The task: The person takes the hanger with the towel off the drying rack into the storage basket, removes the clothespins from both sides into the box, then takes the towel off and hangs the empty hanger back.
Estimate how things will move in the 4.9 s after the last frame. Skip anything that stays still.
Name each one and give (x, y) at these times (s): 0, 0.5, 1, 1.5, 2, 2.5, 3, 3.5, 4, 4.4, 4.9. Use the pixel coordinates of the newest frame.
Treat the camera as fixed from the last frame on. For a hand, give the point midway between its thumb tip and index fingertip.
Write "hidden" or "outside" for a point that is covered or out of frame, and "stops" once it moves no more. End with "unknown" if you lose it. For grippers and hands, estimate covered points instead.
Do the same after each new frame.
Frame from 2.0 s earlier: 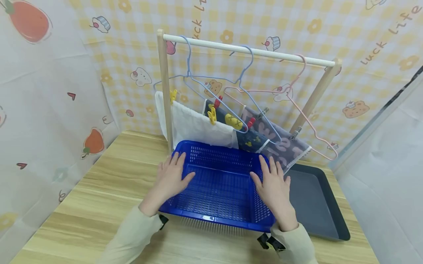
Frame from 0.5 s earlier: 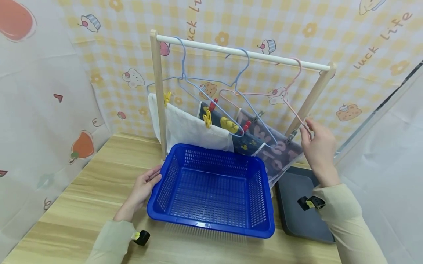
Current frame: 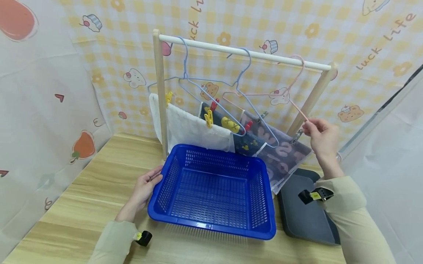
pink wire hanger: (288, 94) (320, 93) (354, 104) (382, 106) (389, 103) (327, 96) (281, 94) (257, 117) (239, 136) (231, 149) (225, 164)
gray towel with pink letters: (281, 152) (296, 155) (314, 166) (326, 172) (322, 181) (280, 173) (247, 166) (237, 177) (230, 190) (225, 198) (222, 201)
gray clothespin: (297, 136) (328, 141) (358, 155) (380, 166) (385, 170) (333, 156) (292, 147) (274, 161) (259, 177) (254, 193) (252, 211)
gray clothespin: (262, 117) (288, 117) (313, 126) (326, 133) (321, 136) (277, 131) (241, 128) (228, 146) (215, 166) (210, 185) (206, 205)
left hand: (158, 172) (159, 171) (159, 172) (158, 172) (159, 172) (159, 172) (159, 172) (146, 154) (151, 146) (157, 167) (152, 187)
right hand: (306, 120) (341, 122) (375, 138) (409, 145) (417, 144) (353, 134) (306, 126) (283, 143) (265, 160) (255, 173) (249, 189)

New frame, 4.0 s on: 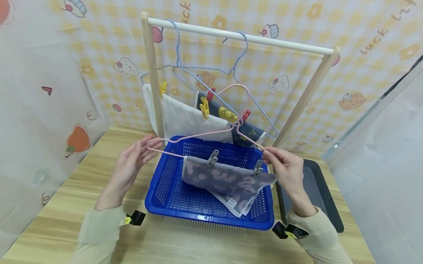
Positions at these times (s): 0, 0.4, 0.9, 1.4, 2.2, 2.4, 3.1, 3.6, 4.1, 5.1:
pink wire hanger: (237, 127) (229, 140) (222, 156) (222, 159) (220, 156) stops
gray towel with pink letters: (228, 182) (223, 190) (220, 193) stops
gray clothespin: (258, 169) (252, 184) (250, 201) (251, 203) (250, 194) (250, 193) (251, 185) (277, 177) (290, 174) (290, 173)
gray clothespin: (212, 158) (208, 177) (204, 197) (205, 199) (206, 193) (205, 191) stops
left hand: (145, 139) (152, 160) (148, 180) (152, 183) (153, 178) stops
right hand: (263, 151) (253, 165) (248, 181) (246, 182) (248, 195) (248, 192) (253, 180) (275, 173) (288, 168) (286, 173)

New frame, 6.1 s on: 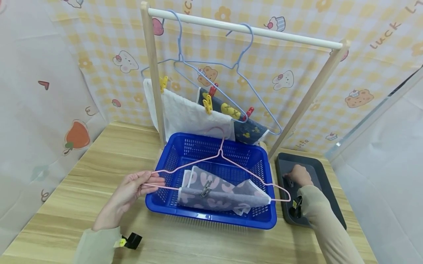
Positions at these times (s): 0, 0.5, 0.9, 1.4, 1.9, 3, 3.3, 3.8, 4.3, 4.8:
gray clothespin: (206, 188) (207, 188) (207, 189) (206, 189) (206, 189) (205, 186) (215, 179) (257, 171) (286, 175) (300, 176)
right hand: (286, 179) (292, 168) (288, 163) (258, 164) (219, 181) (207, 181) (216, 177) (252, 166) (281, 169) (297, 171)

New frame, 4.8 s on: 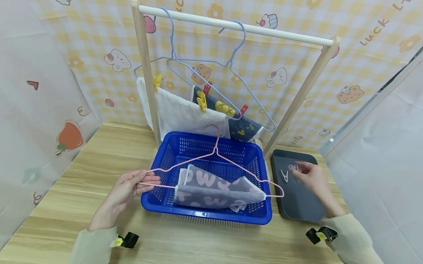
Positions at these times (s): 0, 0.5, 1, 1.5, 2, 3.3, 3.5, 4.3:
pink wire hanger: (216, 150) (215, 150) (215, 150) (214, 149) (210, 144) (203, 134) (202, 133) (194, 128)
gray towel with pink letters: (217, 191) (217, 190) (216, 190) (217, 189) (216, 189) (213, 183) (213, 182) (215, 176)
gray clothespin: (294, 172) (297, 172) (297, 177) (295, 181) stops
left hand: (148, 173) (147, 174) (147, 174) (147, 173) (145, 171) (142, 167) (141, 166) (134, 164)
right hand: (292, 167) (297, 170) (296, 176) (295, 178) (287, 169) (248, 172) (248, 178) (248, 179)

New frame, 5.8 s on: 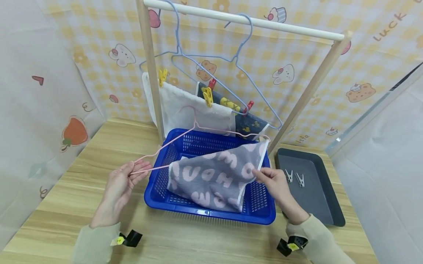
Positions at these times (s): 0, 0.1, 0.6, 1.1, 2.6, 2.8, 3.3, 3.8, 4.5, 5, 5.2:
pink wire hanger: (196, 125) (196, 125) (198, 126) (196, 124) (198, 125) (197, 127) (201, 138) (210, 143) (257, 143) (311, 155) (319, 158)
gray towel with pink letters: (215, 177) (216, 177) (216, 178) (214, 174) (211, 189) stops
left hand: (136, 161) (135, 161) (137, 161) (136, 161) (136, 160) (133, 163) (131, 172) (132, 177) (138, 161) (150, 153) (153, 153)
right hand: (252, 175) (251, 182) (257, 159) (250, 182) (238, 177) (253, 162) (265, 163) (266, 182) (317, 196) (378, 224) (391, 231)

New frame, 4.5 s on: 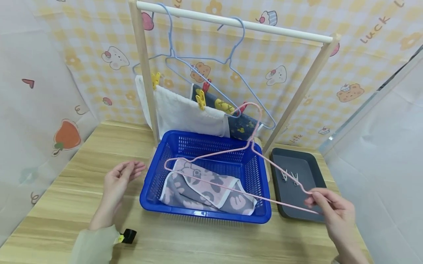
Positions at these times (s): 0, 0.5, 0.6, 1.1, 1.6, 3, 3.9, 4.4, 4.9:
pink wire hanger: (251, 143) (303, 154) (311, 157) (334, 138) (358, 116) (303, 80) stops
blue wire hanger: (229, 61) (229, 61) (229, 61) (229, 61) (229, 61) (229, 61) (229, 61) (230, 62) (235, 55)
left hand: (133, 164) (145, 156) (148, 156) stops
right hand: (310, 194) (369, 219) (381, 225) unknown

